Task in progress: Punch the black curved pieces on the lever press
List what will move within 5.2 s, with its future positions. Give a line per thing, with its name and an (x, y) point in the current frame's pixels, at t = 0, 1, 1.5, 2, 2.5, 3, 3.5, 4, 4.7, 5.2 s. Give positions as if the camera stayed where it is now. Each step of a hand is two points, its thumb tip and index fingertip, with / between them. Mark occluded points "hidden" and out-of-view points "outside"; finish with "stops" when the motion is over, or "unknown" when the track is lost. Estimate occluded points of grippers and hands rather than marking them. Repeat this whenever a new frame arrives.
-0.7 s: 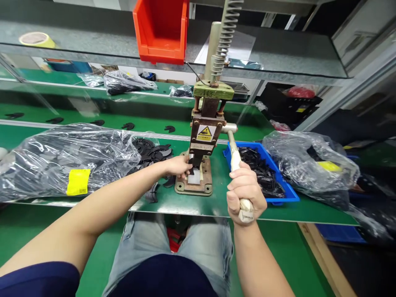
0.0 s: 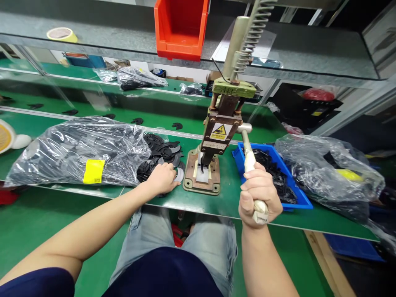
tape-wrapped press lever: (251, 167) (249, 166) (251, 165) (250, 165) (248, 164) (248, 164) (248, 163) (247, 163) (305, 120) (305, 120)
black curved piece: (202, 167) (202, 167) (202, 167) (202, 167) (202, 167) (202, 167) (202, 167) (202, 167) (191, 173) (199, 199)
black curved piece: hidden hidden hidden (173, 164) (192, 156) (194, 157) (195, 159) (195, 160) (183, 171) (189, 196)
left hand: (180, 183)/(173, 180) (165, 178)/(169, 178) (163, 160)/(167, 158) (179, 158)/(182, 160) (195, 158)/(191, 162) (200, 161)/(196, 164) (201, 162)/(197, 164) (202, 163)/(196, 166) (189, 170)/(182, 177) (195, 193)/(190, 199)
right hand: (243, 190)/(245, 197) (242, 190)/(244, 196) (242, 191)/(244, 197) (242, 190)/(244, 196) (241, 189)/(244, 196) (241, 189)/(244, 196) (243, 190)/(245, 197) (244, 189)/(247, 197) (237, 168)/(246, 155) (193, 198)/(195, 198)

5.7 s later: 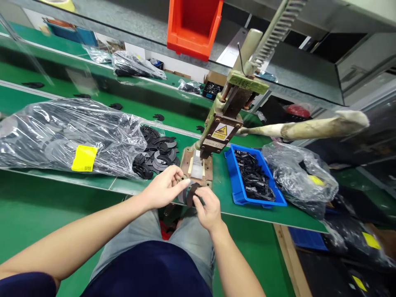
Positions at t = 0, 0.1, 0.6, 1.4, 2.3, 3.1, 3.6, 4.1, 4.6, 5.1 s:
black curved piece: (192, 194) (194, 192) (199, 200) (200, 196) (199, 179) hidden hidden hidden hidden (244, 140)
black curved piece: (186, 193) (186, 193) (195, 204) (196, 201) (197, 184) hidden hidden hidden hidden hidden
thin black strip: hidden hidden hidden hidden hidden hidden hidden hidden (266, 177) (220, 192)
left hand: (190, 184)/(183, 182) (193, 191)/(185, 189) (199, 193)/(185, 200) (201, 192)/(197, 191) (206, 190)/(205, 188) (182, 203)/(178, 205) (181, 203)/(177, 205) (182, 204)/(178, 204) (182, 204)/(178, 205) (194, 199)/(193, 196)
right hand: (195, 198)/(193, 195) (196, 200)/(193, 196) (202, 205)/(199, 200) (204, 202)/(203, 197) (208, 185)/(206, 185) (247, 138)/(248, 137) (250, 154)/(253, 152) (246, 177)/(250, 174) (265, 179)/(260, 174) (227, 188)/(221, 191)

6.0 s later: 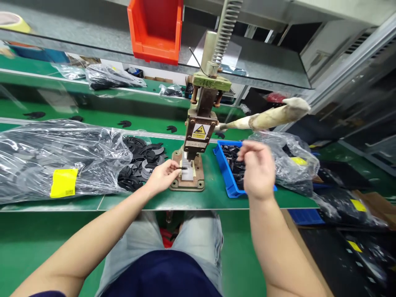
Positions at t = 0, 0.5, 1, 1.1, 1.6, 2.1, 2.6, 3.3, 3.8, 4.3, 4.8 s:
tape-wrapped press lever: (263, 120) (252, 141) (228, 161) stops
black curved piece: hidden hidden (165, 174) (165, 174) (161, 186) (164, 198) (162, 194) (180, 159) (183, 166) (185, 166) (187, 165)
left hand: (181, 171)/(179, 170) (181, 167)/(186, 167) (166, 164)/(169, 162) (163, 172)/(165, 169) (164, 202)/(159, 198) (165, 209)/(161, 205) (154, 196)/(166, 193) (184, 161)/(178, 163) (187, 162)/(182, 163) (187, 161)/(184, 163) (167, 176)/(169, 170)
right hand: (248, 153)/(244, 144) (246, 143)/(248, 150) (221, 182)/(224, 188) stops

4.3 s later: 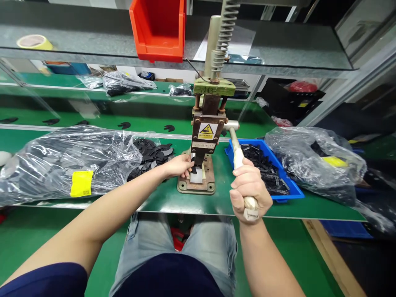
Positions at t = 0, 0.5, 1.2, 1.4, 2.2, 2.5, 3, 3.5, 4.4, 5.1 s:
tape-wrapped press lever: (240, 165) (240, 164) (239, 164) (238, 163) (238, 163) (238, 164) (237, 161) (279, 106) (281, 115) (281, 115)
black curved piece: (193, 168) (195, 167) (195, 167) (195, 167) (195, 167) (195, 167) (195, 167) (193, 165) (194, 205) (191, 203)
black curved piece: hidden hidden (170, 189) (173, 199) (183, 161) (187, 159) (188, 160) (185, 163) (186, 203) (190, 205)
left hand: (195, 163)/(192, 165) (175, 178)/(177, 172) (170, 209)/(172, 197) (172, 215)/(173, 200) (189, 164)/(183, 167) (192, 162)/(187, 165) (193, 163)/(187, 165) (193, 162)/(184, 165) (195, 196)/(185, 199) (192, 193)/(185, 193)
right hand: (231, 189)/(235, 195) (232, 187)/(235, 194) (232, 187)/(235, 194) (231, 187)/(235, 195) (231, 187)/(234, 194) (231, 187)/(234, 194) (232, 187)/(235, 194) (270, 131)/(299, 96) (195, 201)/(194, 199) (197, 206)/(193, 203)

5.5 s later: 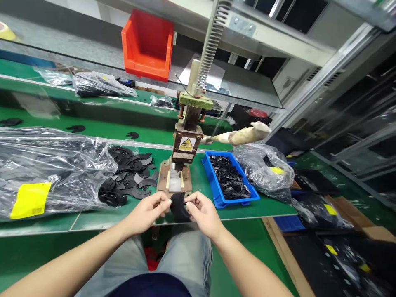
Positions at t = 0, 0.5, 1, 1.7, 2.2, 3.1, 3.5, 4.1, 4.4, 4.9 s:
tape-wrapped press lever: (235, 137) (235, 137) (235, 137) (235, 137) (235, 137) (235, 137) (228, 144) (209, 170) stops
black curved piece: (179, 206) hidden hidden hidden (209, 148) (209, 148) (209, 148) hidden hidden hidden
thin black strip: hidden hidden hidden (234, 171) (175, 215) (166, 179) (174, 174) stops
left hand: (170, 201)/(166, 208) (159, 208)/(154, 213) (159, 207)/(154, 213) (158, 207)/(153, 213) (171, 221)/(173, 211) (163, 183)/(165, 181) (169, 176)/(174, 175) (146, 168)/(151, 167) (142, 184)/(146, 177) (155, 171)/(150, 172)
right hand: (187, 202)/(185, 203) (220, 136)/(224, 137) unknown

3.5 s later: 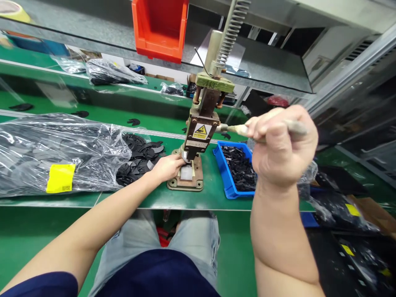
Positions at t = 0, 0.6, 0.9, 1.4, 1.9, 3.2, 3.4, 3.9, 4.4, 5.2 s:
tape-wrapped press lever: (260, 130) (227, 160) (227, 159) (228, 160) (229, 162) (229, 161) (229, 161) (227, 161) stops
black curved piece: hidden hidden hidden (164, 160) (183, 161) (186, 164) stops
black curved piece: hidden hidden hidden hidden hidden (164, 164) (156, 176) (167, 158) (180, 157) (181, 158)
left hand: (181, 165)/(186, 165) (160, 157)/(164, 156) (156, 171)/(159, 166) (168, 160)/(163, 161) (187, 158)/(181, 162) (159, 175)/(159, 170) (151, 183)/(156, 175) (169, 162)/(166, 164) (184, 159)/(178, 162) (187, 161)/(182, 162)
right hand: (281, 124)/(269, 135) (221, 183)/(223, 190) stops

